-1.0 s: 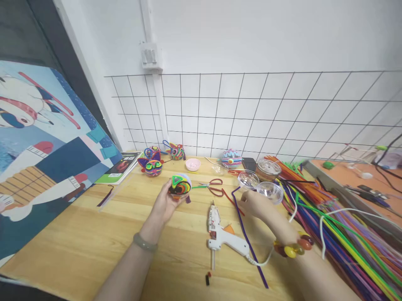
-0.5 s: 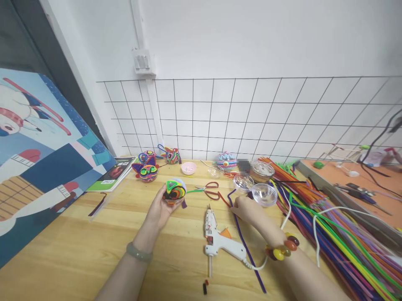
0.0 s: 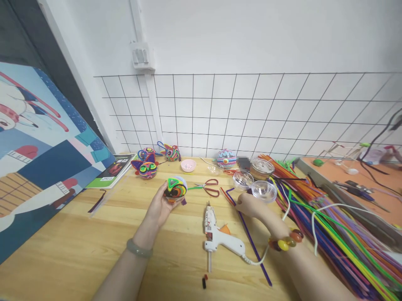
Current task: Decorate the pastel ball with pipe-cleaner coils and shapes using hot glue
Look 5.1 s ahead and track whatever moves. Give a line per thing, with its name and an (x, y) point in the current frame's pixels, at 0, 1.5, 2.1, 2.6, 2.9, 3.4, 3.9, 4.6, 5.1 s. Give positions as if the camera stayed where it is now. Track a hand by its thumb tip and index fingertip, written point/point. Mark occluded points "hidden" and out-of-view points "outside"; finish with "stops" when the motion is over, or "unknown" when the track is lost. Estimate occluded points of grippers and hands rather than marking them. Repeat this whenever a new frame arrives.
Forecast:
multicolored pipe-cleaner ball: (176, 189) (183, 192) (191, 208) (193, 211) (193, 211) (196, 212) stops
short red pipe cleaner: (229, 199) (229, 187) (205, 196) stops
left hand: (168, 184)/(173, 182) (176, 187)/(179, 185) (191, 200)/(193, 192) (195, 202)/(195, 195) (197, 204)/(195, 195) (199, 207)/(199, 195) stops
right hand: (235, 208)/(236, 205) (231, 197)/(226, 194) (233, 199)/(213, 191) (227, 198)/(213, 193) (220, 197)/(214, 195) (210, 200)/(210, 198) stops

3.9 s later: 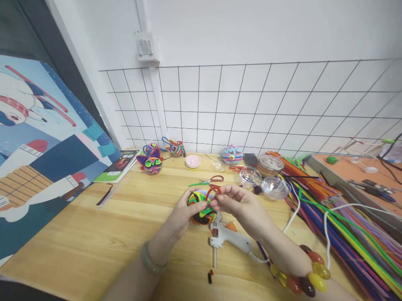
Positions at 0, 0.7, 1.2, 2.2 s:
short red pipe cleaner: (213, 191) (213, 191) (213, 191) (216, 198)
right hand: (217, 197)/(218, 195) (217, 196)/(218, 195) (216, 196)/(217, 194) (210, 202)/(210, 203)

